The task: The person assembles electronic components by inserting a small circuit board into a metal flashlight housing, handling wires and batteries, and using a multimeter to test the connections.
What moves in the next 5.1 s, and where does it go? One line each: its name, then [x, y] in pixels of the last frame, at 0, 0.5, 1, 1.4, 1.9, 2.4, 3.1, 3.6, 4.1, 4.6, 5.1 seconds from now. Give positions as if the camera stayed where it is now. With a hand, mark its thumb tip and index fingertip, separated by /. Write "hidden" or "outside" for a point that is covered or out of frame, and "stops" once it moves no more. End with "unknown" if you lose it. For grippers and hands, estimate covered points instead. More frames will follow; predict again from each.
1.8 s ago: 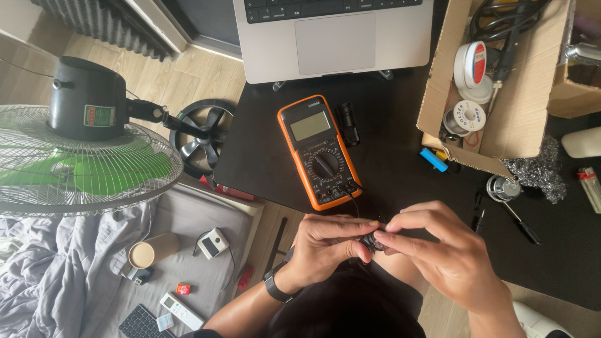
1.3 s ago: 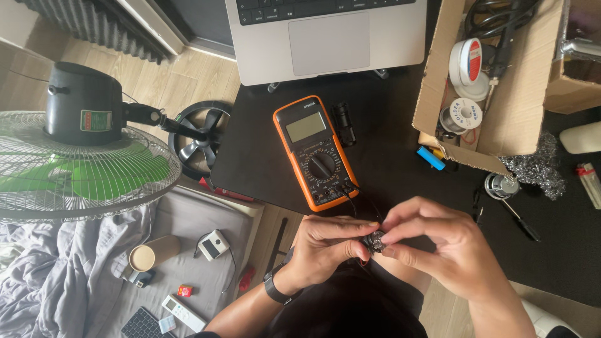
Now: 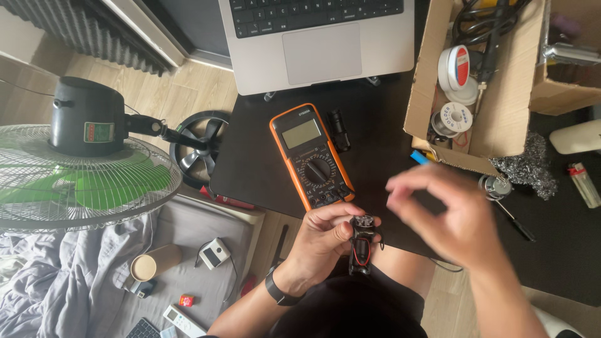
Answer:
black flashlight body with wiring: [362, 244] [342, 235] [346, 216] [368, 205] [370, 202] [379, 215] [380, 216] [388, 216] [390, 216] [388, 217] [390, 220]
black flashlight half-shell cover: [338, 131] [362, 129] [393, 127] [397, 175] [377, 202] [391, 218] [387, 219] [398, 218] [402, 216] [398, 217] [398, 222]
left hand: [345, 226]/[359, 215] [322, 215]/[336, 203] [324, 193]/[341, 184] [349, 183]/[359, 174] [361, 188]/[365, 172] [375, 201]/[378, 182] [379, 200]/[382, 182] [384, 203]/[393, 180] [384, 199]/[394, 178] [388, 205]/[394, 178] [392, 215]/[396, 183]
right hand: [393, 196]/[396, 185] [342, 133]/[342, 110] [383, 141]/[394, 104] [409, 185]/[407, 165] [379, 242]/[383, 204] [388, 254]/[399, 184] [385, 254]/[392, 186] [400, 253]/[404, 182] [406, 253]/[403, 178] [404, 253]/[400, 184] [403, 258]/[406, 193]

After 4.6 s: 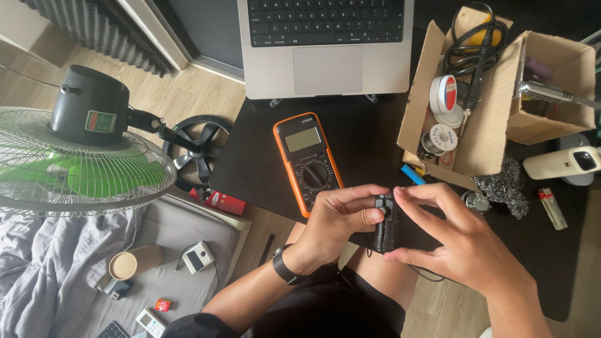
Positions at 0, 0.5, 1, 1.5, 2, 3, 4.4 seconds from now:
black flashlight body with wiring: [379, 224] [381, 228] [385, 217] [367, 230] [373, 229] [381, 225] [431, 253]
black flashlight half-shell cover: [389, 224] [389, 229] [392, 217] [372, 231] [378, 231] [376, 225] [431, 251]
black flashlight bezel ring: hidden hidden hidden [413, 183] [413, 183] [440, 202] [460, 261]
left hand: [380, 214]/[386, 190] [383, 223]/[388, 195] [392, 210]/[400, 184] [360, 224]/[379, 218] [373, 229]/[389, 220] [397, 236]/[387, 212] [447, 279]/[450, 249]
right hand: [392, 259]/[392, 194] [390, 265]/[397, 203] [388, 247]/[424, 192] [362, 244]/[377, 231] [367, 252]/[384, 230] [429, 203]/[442, 193] [442, 268]/[447, 249]

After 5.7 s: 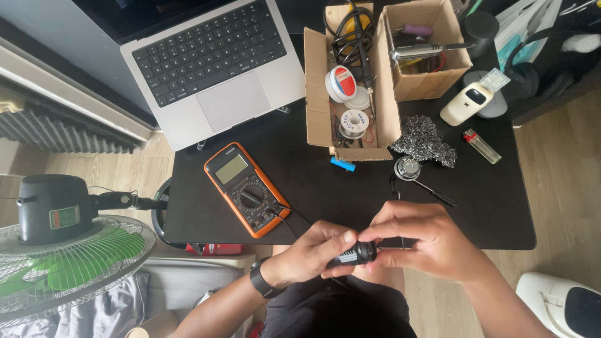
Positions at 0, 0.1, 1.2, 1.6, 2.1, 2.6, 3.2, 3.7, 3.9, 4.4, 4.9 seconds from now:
black flashlight body with wiring: [350, 254] [351, 250] [349, 229] [346, 227] [349, 220] [345, 224] [351, 231] [346, 207] [350, 211] [349, 227] [356, 219]
black flashlight half-shell cover: [351, 251] [352, 247] [349, 226] [346, 225] [349, 219] [344, 223] [351, 228] [350, 208] [354, 211] [352, 228] [357, 219]
black flashlight bezel ring: [370, 252] [369, 247] [365, 227] [364, 224] [368, 219] [377, 226] [377, 222] [363, 201] hidden hidden hidden
left hand: [349, 234]/[362, 259] [354, 235]/[360, 253] [357, 243]/[350, 227] [357, 243]/[350, 219] [358, 237]/[352, 207] [356, 239]/[347, 208] [361, 245]/[353, 213] [343, 199]/[354, 188] [347, 204]/[355, 189] [352, 226]/[349, 201] [354, 244]/[359, 191]
right hand: [373, 265]/[362, 236] [375, 259]/[363, 231] [365, 230]/[372, 228] [371, 234]/[369, 224] [371, 228]/[364, 214] [374, 244]/[373, 214] [380, 218]/[377, 204] [365, 211]/[367, 180] [345, 246]/[361, 183] [348, 258]/[361, 199] [351, 252]/[365, 187]

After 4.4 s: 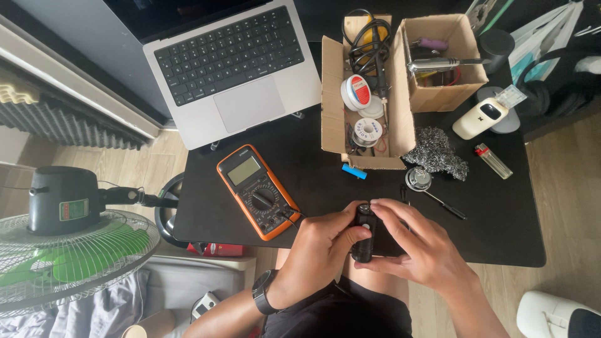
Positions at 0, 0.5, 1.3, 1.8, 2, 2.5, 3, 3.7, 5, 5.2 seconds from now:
black flashlight body with wiring: [363, 233] [370, 225] [371, 215] [374, 225] [371, 238] [368, 234] [365, 237] [370, 223] [361, 226] [363, 227]
black flashlight half-shell cover: [366, 234] [371, 225] [372, 214] [375, 224] [372, 237] [369, 234] [365, 236] [372, 226] [361, 226] [362, 228]
black flashlight bezel ring: hidden hidden hidden hidden [380, 200] [380, 200] [380, 200] [380, 200] [368, 223] [369, 224]
left hand: [367, 232]/[364, 207] [368, 250]/[374, 197] [369, 230]/[368, 195] [367, 257]/[369, 196] [363, 270]/[374, 213] [364, 262]/[367, 205] [359, 264]/[364, 206] [374, 234]/[371, 202] [370, 239]/[358, 217] [366, 243]/[358, 220]
right hand: [360, 264]/[377, 205] [364, 258]/[381, 194] [367, 243]/[378, 189] [373, 262]/[376, 198] [371, 274]/[374, 209] [371, 267]/[369, 208] [368, 268]/[368, 210] [364, 244]/[383, 211] [374, 238]/[370, 212] [373, 239]/[371, 213]

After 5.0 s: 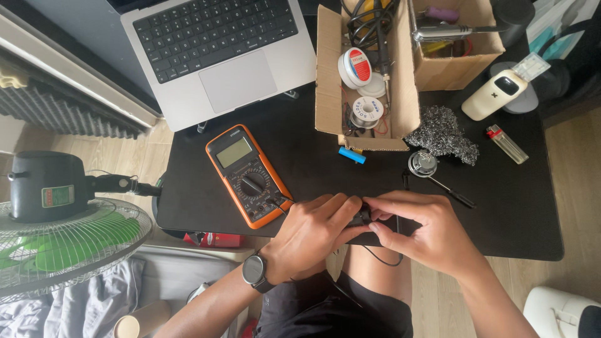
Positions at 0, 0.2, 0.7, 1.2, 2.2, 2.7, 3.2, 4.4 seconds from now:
black flashlight body with wiring: [358, 217] [360, 218] [361, 223] [368, 217] [385, 202] [375, 202] [376, 198] [375, 226]
black flashlight half-shell cover: [358, 218] [359, 220] hidden hidden [384, 200] [375, 199] [376, 196] [378, 221]
black flashlight bezel ring: [366, 214] [367, 215] [367, 219] [378, 214] [405, 199] [398, 200] [398, 196] [395, 225]
left hand: [368, 232]/[355, 207] [364, 237]/[355, 211] [367, 237]/[353, 214] [383, 236]/[372, 211] [395, 222]/[377, 179] [391, 220]/[379, 200] [386, 215]/[379, 194] [377, 216]/[375, 217]
right hand: [372, 232]/[369, 202] [372, 233]/[371, 203] [372, 231]/[365, 206] [381, 221]/[390, 224] [402, 219]/[400, 185] [408, 211]/[398, 182] [403, 213]/[391, 180] [398, 236]/[397, 206]

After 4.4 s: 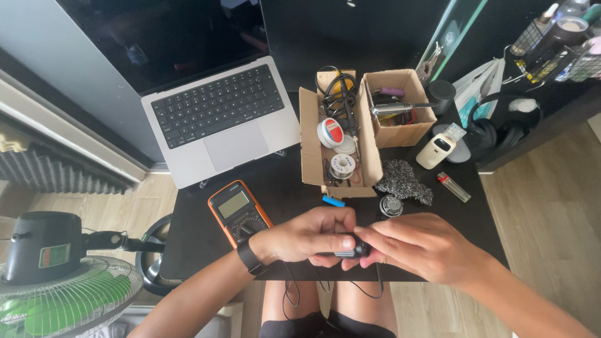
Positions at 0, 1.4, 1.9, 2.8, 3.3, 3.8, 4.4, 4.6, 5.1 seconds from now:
black flashlight body with wiring: [349, 247] [383, 92] [387, 103] stops
black flashlight half-shell cover: [351, 243] [383, 91] [387, 102] stops
silver folding knife: [398, 108] [398, 108] [398, 108] [362, 158] [375, 161] [390, 182] [388, 172] [399, 181] [378, 207]
left hand: [351, 242]/[350, 245] [228, 236]/[215, 227] [202, 252]/[189, 244] [329, 205]/[320, 171] [378, 175]/[365, 164] [388, 194]/[375, 185] [379, 181]/[369, 185] [391, 195]/[384, 193] [378, 219]/[367, 206]
right hand: [368, 258]/[365, 232] [399, 102]/[395, 86] [407, 86]/[406, 80] [376, 160]/[371, 151] [380, 164]/[378, 163] [394, 154]/[381, 189] [583, 126]/[500, 94] [510, 151]/[447, 115] [447, 184]/[377, 155]

